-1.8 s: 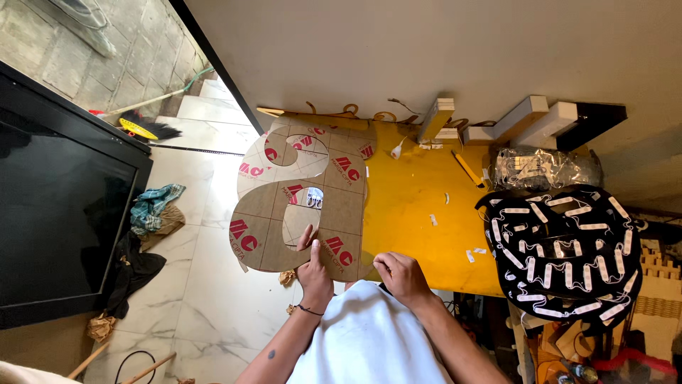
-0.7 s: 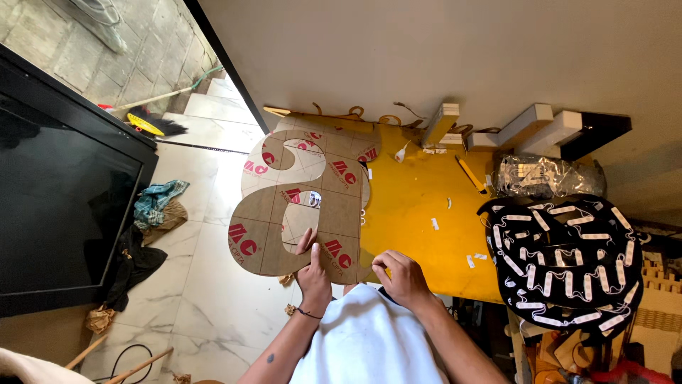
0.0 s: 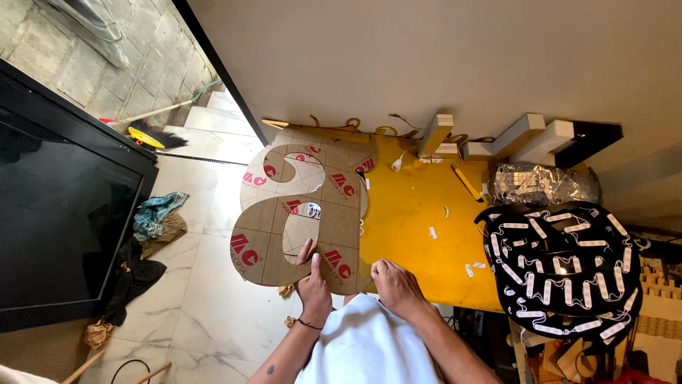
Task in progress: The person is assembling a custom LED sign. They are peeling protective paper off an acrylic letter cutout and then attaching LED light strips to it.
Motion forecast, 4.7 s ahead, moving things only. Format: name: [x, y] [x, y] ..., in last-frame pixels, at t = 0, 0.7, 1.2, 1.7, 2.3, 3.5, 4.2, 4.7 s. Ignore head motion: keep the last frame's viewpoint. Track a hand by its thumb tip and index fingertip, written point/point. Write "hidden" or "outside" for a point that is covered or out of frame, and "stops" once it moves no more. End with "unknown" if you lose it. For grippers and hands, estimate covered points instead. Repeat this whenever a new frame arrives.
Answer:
black acrylic letter a: [332, 207] [331, 208] [332, 207] [331, 208] [332, 208] [337, 209] [339, 214] [343, 234]
large brown protective paper piece: hidden hidden hidden hidden hidden [354, 281] [349, 280] [330, 285]
right hand: [375, 274]/[378, 279] [374, 278]/[374, 278] [374, 276]/[377, 280] [367, 280]/[366, 285] [362, 287]/[369, 286] [365, 276]/[363, 281] [361, 275]/[361, 278] [334, 295]/[340, 293]

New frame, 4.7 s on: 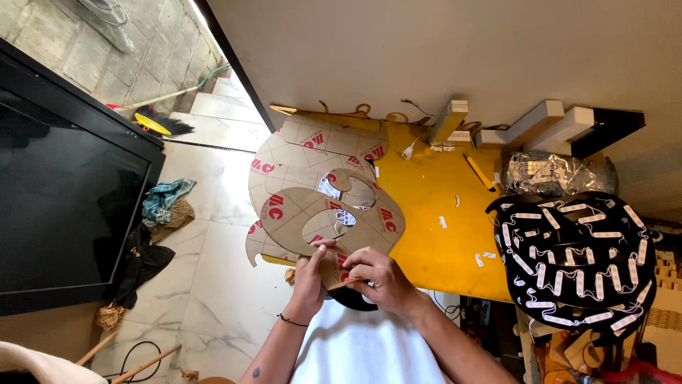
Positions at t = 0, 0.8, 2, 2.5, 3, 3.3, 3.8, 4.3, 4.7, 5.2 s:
black acrylic letter a: [352, 222] [344, 232] [351, 234] [347, 244] [349, 241] [348, 239] [347, 241] [348, 243] [347, 246] [351, 248]
large brown protective paper piece: [339, 273] [343, 254] [357, 222] [363, 224] [369, 226] [377, 234] [388, 246] [396, 253] [404, 260] [401, 262]
left hand: [321, 244]/[325, 239] [344, 278]/[338, 224] [374, 265]/[351, 218] [341, 255]/[356, 252] [337, 242]/[364, 247] [331, 240]/[354, 254] [325, 253]/[349, 213] [312, 252]/[337, 211] [304, 250]/[333, 207] [306, 248]/[334, 208]
right hand: [344, 283]/[349, 282] [353, 256]/[354, 259] [365, 247]/[370, 252] [370, 231]/[376, 242] [381, 221]/[381, 230] [395, 224]/[394, 231] [411, 242]/[410, 246] [422, 246]/[420, 249] [437, 250]/[437, 254] [431, 251]/[429, 253]

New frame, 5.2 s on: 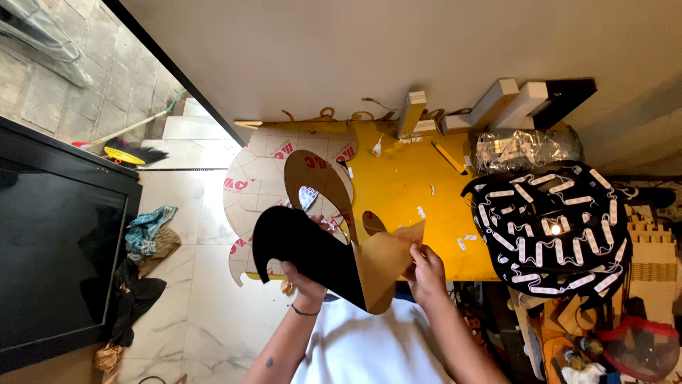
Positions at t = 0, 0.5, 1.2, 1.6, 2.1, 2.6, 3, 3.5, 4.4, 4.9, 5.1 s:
black acrylic letter a: [330, 254] [333, 241] [334, 223] [331, 224] [327, 225] [313, 233] [305, 235] [250, 235] [234, 220] [271, 213] [282, 212]
large brown protective paper piece: [385, 259] [357, 240] [368, 233] [383, 244] [383, 245] [393, 244] [412, 254] [525, 243] [426, 320] hidden hidden
left hand: [282, 262]/[306, 217] [315, 253]/[330, 237] [350, 256]/[353, 265] [332, 247]/[333, 249] [320, 250]/[320, 257] [300, 249]/[302, 255] [290, 249]/[292, 248] [226, 250]/[223, 251] [211, 235]/[205, 225] [248, 219]/[248, 215] [256, 219]/[255, 221]
right hand: [413, 244]/[411, 246] [362, 276]/[360, 276] [376, 264]/[379, 275] [391, 264]/[394, 281] [400, 263]/[396, 273] [420, 264]/[413, 269] [441, 259]/[436, 264] [541, 271]/[545, 268] [426, 304]/[426, 287] [478, 312]/[472, 321] [457, 308]/[463, 299]

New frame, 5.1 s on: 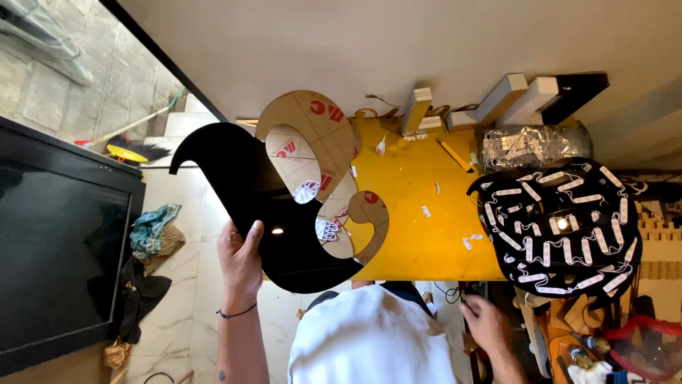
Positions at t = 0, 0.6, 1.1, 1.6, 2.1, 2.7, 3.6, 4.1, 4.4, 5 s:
black acrylic letter a: [283, 213] [310, 218] [310, 212] [317, 211] [318, 213] [323, 213] [323, 219] [322, 231] [321, 234] [327, 229]
small brown protective paper piece: hidden hidden hidden hidden hidden hidden [390, 255] [391, 277] [385, 275] [380, 281]
left hand: [257, 222]/[256, 223] [285, 220]/[285, 227] [287, 214]/[287, 222] [298, 212]/[298, 222] [300, 214]/[299, 222] [304, 214]/[304, 222] [304, 213]/[306, 209] [303, 220]/[307, 212] [302, 222]/[306, 219] [289, 214]/[302, 220]
right hand: [462, 307]/[467, 297] [360, 268]/[361, 274] [370, 262]/[366, 262] [368, 260]/[371, 261] [385, 259]/[383, 260] [386, 259]/[387, 263] [391, 271]/[393, 273] [402, 294]/[393, 273] [382, 293]/[384, 287] [385, 275]/[385, 280]

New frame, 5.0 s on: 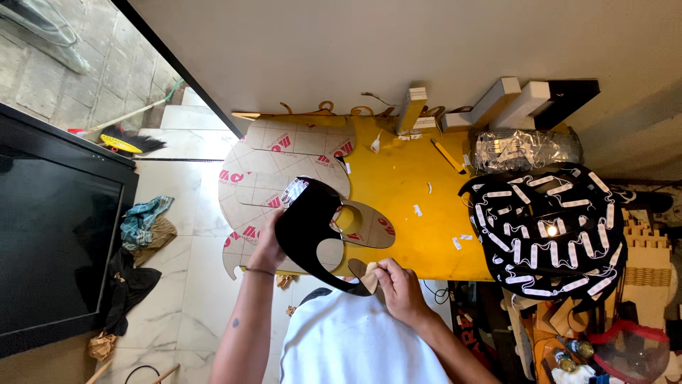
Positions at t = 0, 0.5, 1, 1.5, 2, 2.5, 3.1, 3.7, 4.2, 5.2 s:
black acrylic letter a: [320, 224] [319, 207] [324, 203] [335, 213] [367, 196] [390, 180] [383, 197] [401, 201] [414, 217] [439, 209]
small brown protective paper piece: [370, 276] [349, 262] [353, 257] [372, 261] [389, 259] [410, 239] hidden hidden hidden hidden
left hand: [282, 207]/[295, 213] [311, 243]/[326, 236] [311, 234]/[328, 233] [320, 231]/[340, 229] [351, 223]/[374, 225] [365, 232]/[388, 224] [334, 246]/[340, 278] [342, 227]/[352, 263] [386, 276]/[396, 242] [403, 287]/[413, 243]
right hand: [375, 270]/[376, 275] [359, 252]/[354, 260] [346, 254]/[356, 268] [380, 247]/[381, 259] [393, 257]/[393, 262] [418, 237]/[417, 247] [471, 304]/[480, 324] [389, 269]/[379, 258] [394, 260]/[407, 240] [426, 247]/[425, 235]

